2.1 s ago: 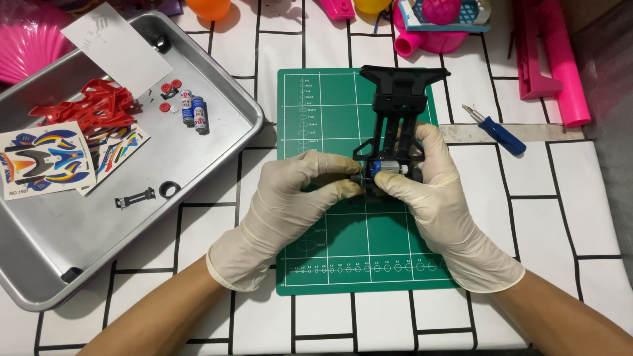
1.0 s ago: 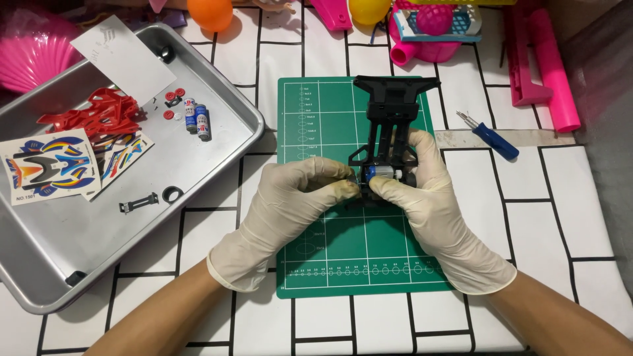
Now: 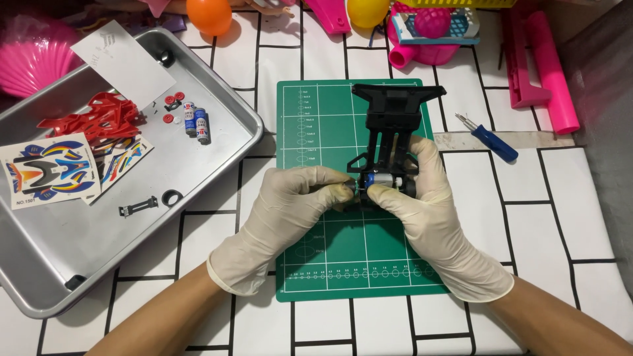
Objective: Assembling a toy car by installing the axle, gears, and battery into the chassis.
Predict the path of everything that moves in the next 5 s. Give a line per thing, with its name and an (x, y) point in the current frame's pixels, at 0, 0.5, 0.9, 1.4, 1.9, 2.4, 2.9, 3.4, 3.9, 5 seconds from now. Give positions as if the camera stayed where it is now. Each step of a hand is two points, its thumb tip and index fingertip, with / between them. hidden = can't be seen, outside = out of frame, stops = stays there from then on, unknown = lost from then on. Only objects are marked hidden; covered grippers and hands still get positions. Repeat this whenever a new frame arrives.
left hand: (350, 193)/(351, 187) (352, 205)/(348, 184) (352, 197)/(350, 183) (348, 185)/(348, 181) (351, 198)/(348, 185) (350, 198)/(344, 189) (349, 195)/(346, 184) (345, 202)/(352, 190) (350, 190)/(349, 174) (349, 200)/(352, 177)
right hand: (375, 188)/(391, 143) (370, 188)/(382, 152) (371, 187)/(386, 146) (375, 183)/(389, 139) (376, 182)/(386, 146) (374, 187)/(390, 149) (375, 185)/(385, 150) (374, 181)/(377, 144) (378, 178)/(390, 140) (377, 180)/(383, 141)

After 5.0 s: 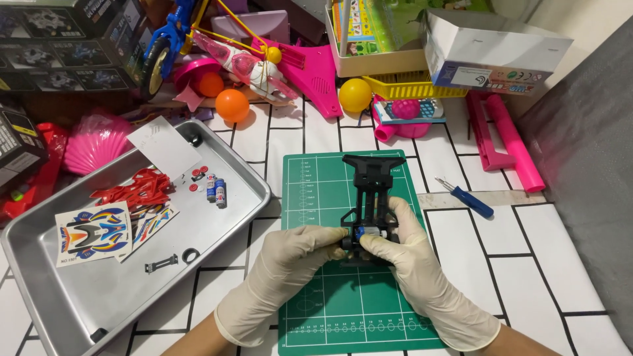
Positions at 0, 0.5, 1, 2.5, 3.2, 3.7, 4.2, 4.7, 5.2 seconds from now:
black rubber tire: (190, 255) (190, 255) (190, 255) (277, 220) (328, 235) (332, 236) (336, 242) stops
left hand: (341, 254)/(342, 233) (341, 252)/(344, 236) (318, 243)/(342, 232) (275, 222)/(293, 210) (332, 245)/(332, 226) (332, 248)/(335, 223) (335, 255)/(334, 232) stops
right hand: (364, 236)/(369, 202) (367, 238)/(373, 206) (365, 236)/(368, 204) (347, 249)/(362, 207) (350, 247)/(371, 206) (349, 248)/(367, 202) stops

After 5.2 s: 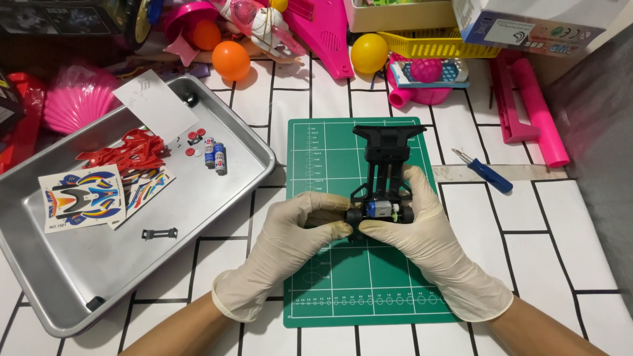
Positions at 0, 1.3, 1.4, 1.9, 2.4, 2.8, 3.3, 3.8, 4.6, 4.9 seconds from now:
left hand: (350, 232)/(348, 205) (351, 232)/(348, 208) (351, 233)/(346, 210) (349, 230)/(349, 208) (351, 230)/(353, 206) (347, 229)/(349, 214) (346, 230)/(346, 219) stops
right hand: (360, 225)/(383, 176) (360, 222)/(382, 168) (359, 222)/(382, 170) (361, 223)/(379, 175) (360, 221)/(385, 171) (357, 226)/(378, 180) (356, 227)/(375, 182) (355, 228)/(375, 183) (355, 230)/(373, 179) (354, 229)/(373, 186)

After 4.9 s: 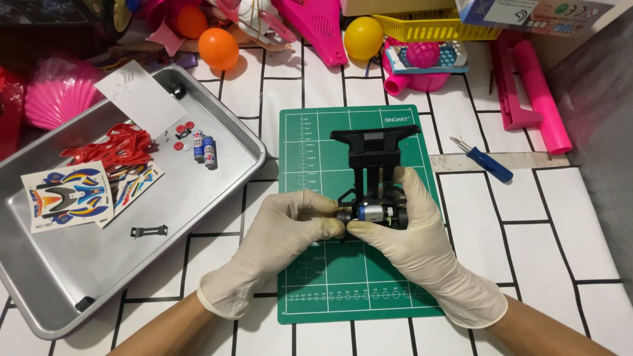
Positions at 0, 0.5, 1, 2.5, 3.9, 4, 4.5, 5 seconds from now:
left hand: (341, 227)/(338, 214) (344, 231)/(336, 215) (342, 226)/(342, 213) (345, 223)/(342, 205) (342, 224)/(344, 206) (343, 224)/(345, 207) (345, 225)/(344, 202) (344, 227)/(341, 209)
right hand: (348, 224)/(368, 179) (349, 223)/(368, 178) (349, 224)/(367, 171) (352, 218)/(372, 169) (354, 220)/(374, 175) (353, 220)/(374, 176) (354, 218)/(376, 169) (353, 218)/(371, 172)

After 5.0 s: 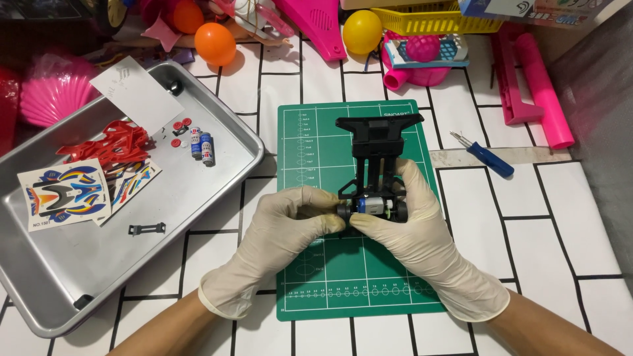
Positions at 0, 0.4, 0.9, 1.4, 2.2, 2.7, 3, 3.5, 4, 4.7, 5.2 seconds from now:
black toy car chassis with motor: (375, 174) (373, 177) (372, 178) (372, 178) (379, 172) (376, 177) (376, 182) (376, 181) (370, 173) (343, 194) (337, 201)
black rubber tire: (343, 210) (340, 214) (340, 214) (341, 214) (344, 211) (344, 218) (346, 222) (345, 220) (338, 209) (319, 229) (314, 235)
left hand: (342, 224)/(339, 205) (343, 231)/(331, 214) (343, 230)/(335, 212) (340, 227)/(340, 213) (343, 225)/(341, 200) (345, 234)/(335, 221) (347, 238)/(338, 229) (346, 235)/(337, 224) (341, 222)/(343, 193) (325, 197)/(321, 167) (318, 200)/(320, 182)
right hand: (351, 214)/(369, 168) (346, 219)/(365, 168) (346, 220)/(364, 171) (349, 221)/(368, 167) (352, 216)/(375, 163) (350, 221)/(370, 167) (352, 225)/(369, 174) (351, 221)/(368, 169) (361, 225)/(366, 158) (347, 244)/(345, 173) (407, 172)/(405, 169)

